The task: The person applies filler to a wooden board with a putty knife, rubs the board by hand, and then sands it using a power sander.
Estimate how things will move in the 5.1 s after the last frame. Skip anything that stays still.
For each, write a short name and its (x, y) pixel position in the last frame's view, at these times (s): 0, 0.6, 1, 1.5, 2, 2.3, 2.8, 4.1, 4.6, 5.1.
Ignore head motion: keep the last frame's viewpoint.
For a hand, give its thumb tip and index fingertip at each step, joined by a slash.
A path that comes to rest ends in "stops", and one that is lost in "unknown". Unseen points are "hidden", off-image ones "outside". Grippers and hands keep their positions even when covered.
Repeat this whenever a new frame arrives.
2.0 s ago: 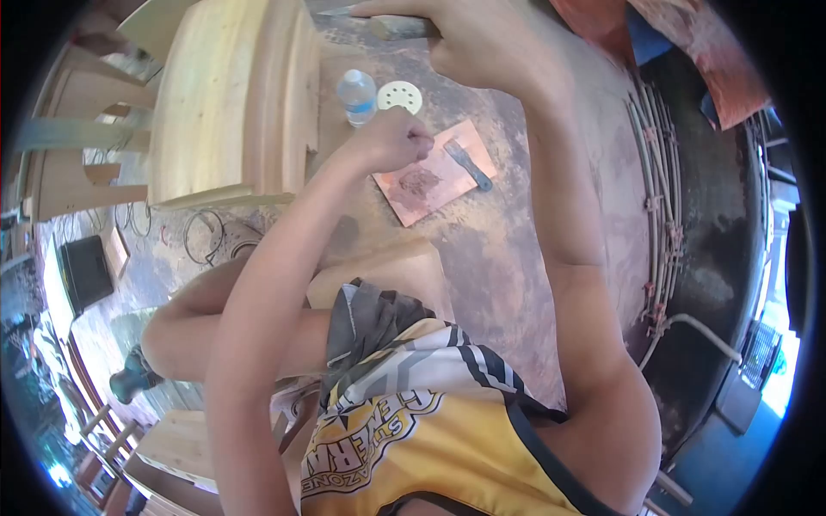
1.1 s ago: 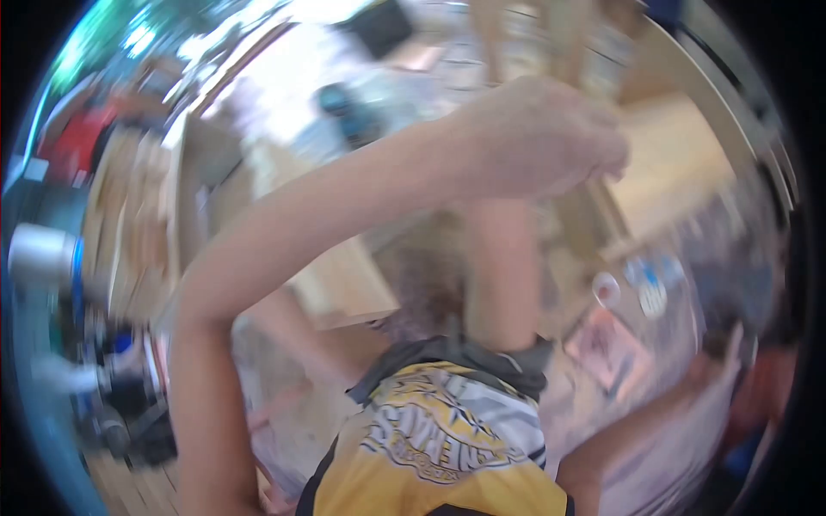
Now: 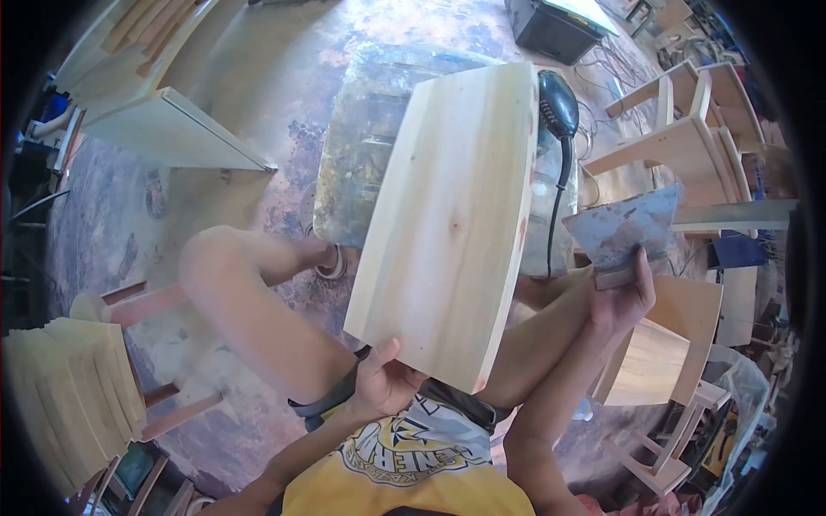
wide metal putty knife with wooden handle: (625, 232) (616, 241) (620, 252) (615, 270) (486, 294) (483, 304) (488, 325) (522, 305) (517, 305) (523, 308)
pale wooden board with a knot: (445, 226) (412, 203) (422, 194) stops
left hand: (392, 339)/(414, 311) (413, 343)/(417, 333) (439, 159)/(436, 122) (499, 296)/(500, 257) (466, 296)/(471, 275) (474, 280)/(463, 240) (450, 272)/(482, 252) (457, 117)/(461, 112) (466, 136)/(474, 123) (460, 129)/(469, 114)
right hand: (643, 256)/(644, 230) (639, 265)/(640, 235) (639, 277)/(640, 244) (631, 279)/(638, 255) (544, 288)/(578, 249) (512, 294)/(512, 263) (518, 309)/(511, 261) (554, 294)/(540, 260) (547, 297)/(540, 262) (551, 302)/(546, 263)

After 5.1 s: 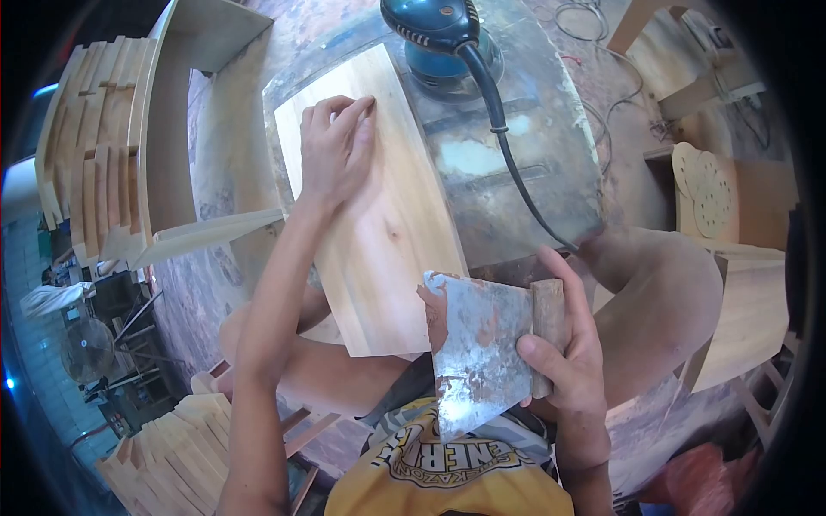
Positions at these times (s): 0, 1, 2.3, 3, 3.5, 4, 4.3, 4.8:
wide metal putty knife with wooden handle: (487, 346) (497, 345) (513, 343) (507, 332) (510, 316) (482, 319) (464, 345) (461, 379)
left hand: (366, 121)/(366, 97) (349, 128)/(357, 115) (378, 112)/(393, 93) (362, 131)/(381, 112) (281, 257)/(289, 259) (362, 311)/(356, 285) (387, 310)/(380, 286) (383, 337)/(377, 333)
right hand: (521, 337)/(539, 250) (535, 340)/(553, 252) (552, 342)/(572, 256) (538, 336)/(546, 263) (536, 324)/(539, 274) (501, 320)/(509, 272) (480, 335)/(487, 273) (482, 365)/(467, 300)

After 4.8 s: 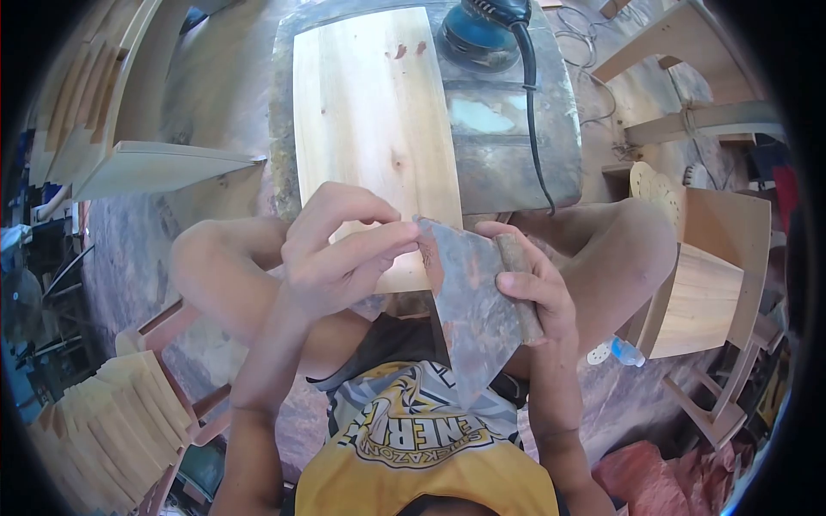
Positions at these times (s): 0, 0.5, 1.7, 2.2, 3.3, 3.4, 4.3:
wide metal putty knife with wooden handle: (472, 299) (509, 266) (530, 268) stops
left hand: (401, 243)/(417, 220) (368, 175)/(374, 167) (364, 187)/(398, 159) (371, 201)/(399, 158) (367, 198)/(400, 161) (367, 202)/(401, 166) (302, 266)/(295, 259)
right hand: (503, 277)/(478, 223) (543, 251)/(522, 204) (580, 259)/(551, 214) (574, 259)/(560, 211) (578, 266)/(570, 218) (578, 265)/(569, 217) (564, 249)/(557, 203)

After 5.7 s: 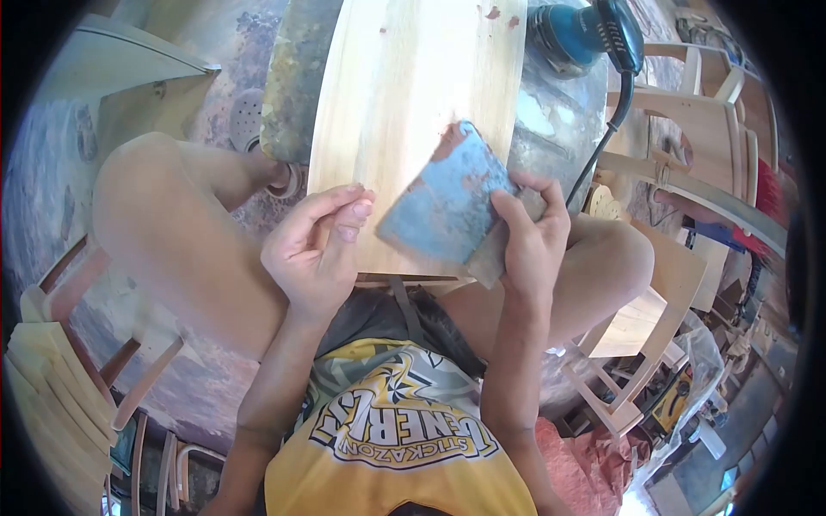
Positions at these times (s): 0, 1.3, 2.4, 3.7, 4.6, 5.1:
wide metal putty knife with wooden handle: (452, 200) (567, 211) (488, 66) (443, 30) (627, 264) (629, 259)
left hand: (357, 198)/(351, 180) (448, 94)/(453, 35) (429, 339)/(445, 301) (366, 291)/(353, 235) (574, 32)/(571, 41) (413, 402)/(438, 369)
right hand: (499, 191)/(510, 179) (606, 220)/(609, 196) (537, 71)/(545, 65) (499, 30)/(503, 21) (658, 281)/(658, 249) (655, 264)/(650, 269)

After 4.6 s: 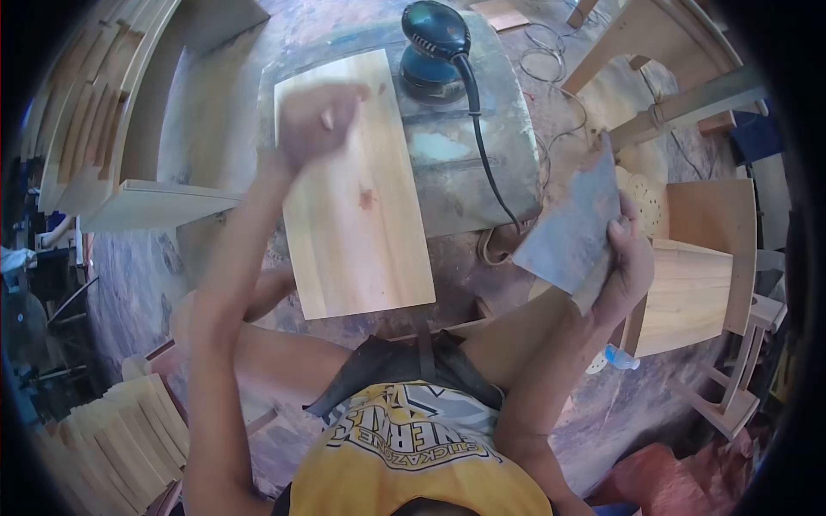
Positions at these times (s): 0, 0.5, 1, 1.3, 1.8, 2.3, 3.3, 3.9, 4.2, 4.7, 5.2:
wide metal putty knife with wooden handle: (577, 230) (521, 216) (492, 220) (492, 211) (480, 211) (470, 206) (452, 215) (438, 218) (512, 275) (538, 428) (524, 387)
pale wooden board with a knot: (351, 187) (351, 187) (305, 211) (208, 220) (263, 212) (233, 236) (30, 186) (34, 175) stops
left hand: (352, 90)/(365, 92) (426, 430)/(451, 398) (285, 301)/(273, 279) (237, 325)/(199, 317) (294, 336)/(250, 318) (223, 323)/(214, 301) (27, 175)/(49, 154) (143, 103)/(178, 82) (316, 170)/(326, 140) (330, 99)/(326, 97) (308, 115)/(301, 122)
right hand: (618, 227)/(619, 191) (586, 209)/(585, 218) (557, 197)/(545, 159) (554, 186)/(541, 152) (546, 194)/(534, 159) (529, 179)/(508, 142) (510, 181)/(494, 149) (500, 214)/(506, 187) (518, 258)/(529, 226) (528, 434)/(533, 431) (512, 397)/(510, 389)

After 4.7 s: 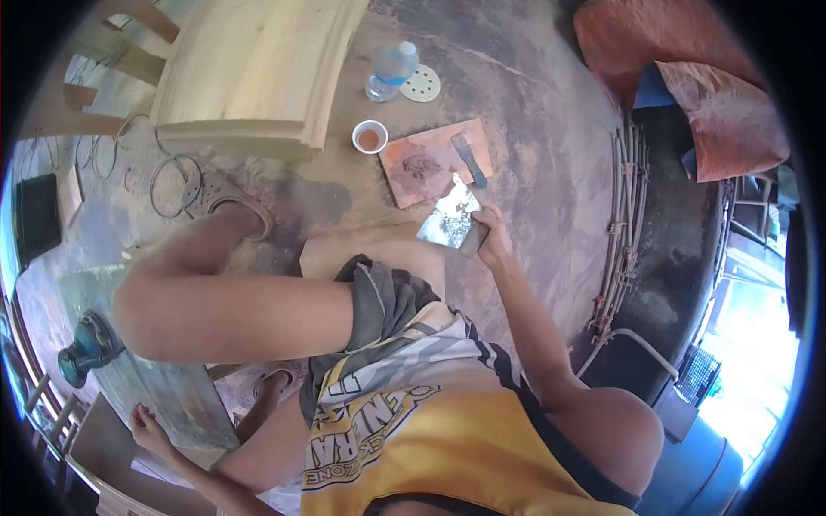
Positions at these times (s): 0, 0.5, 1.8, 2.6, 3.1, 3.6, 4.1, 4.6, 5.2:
wide metal putty knife with wooden handle: (453, 217) (421, 194) (427, 211) (427, 211) hidden hidden hidden hidden hidden
tan wooden board: (252, 62) (252, 62) (264, 30) (79, 205) (226, 511) (215, 442) (185, 384) (185, 383) (181, 415)
blue and black power sander: (88, 348) (88, 348) (88, 348) (88, 348) (88, 351) (73, 346) (114, 363) (113, 402) (90, 359)
left hand: (137, 401)/(138, 400) (150, 417)/(156, 418) (204, 158)/(226, 153) (275, 479)/(208, 460) (318, 515)/(283, 503) (296, 445)/(272, 429) (270, 375)/(256, 370) (261, 370)/(258, 358) (268, 414)/(266, 411)
right hand: (475, 211)/(476, 199) (442, 198)/(432, 198) outside unknown

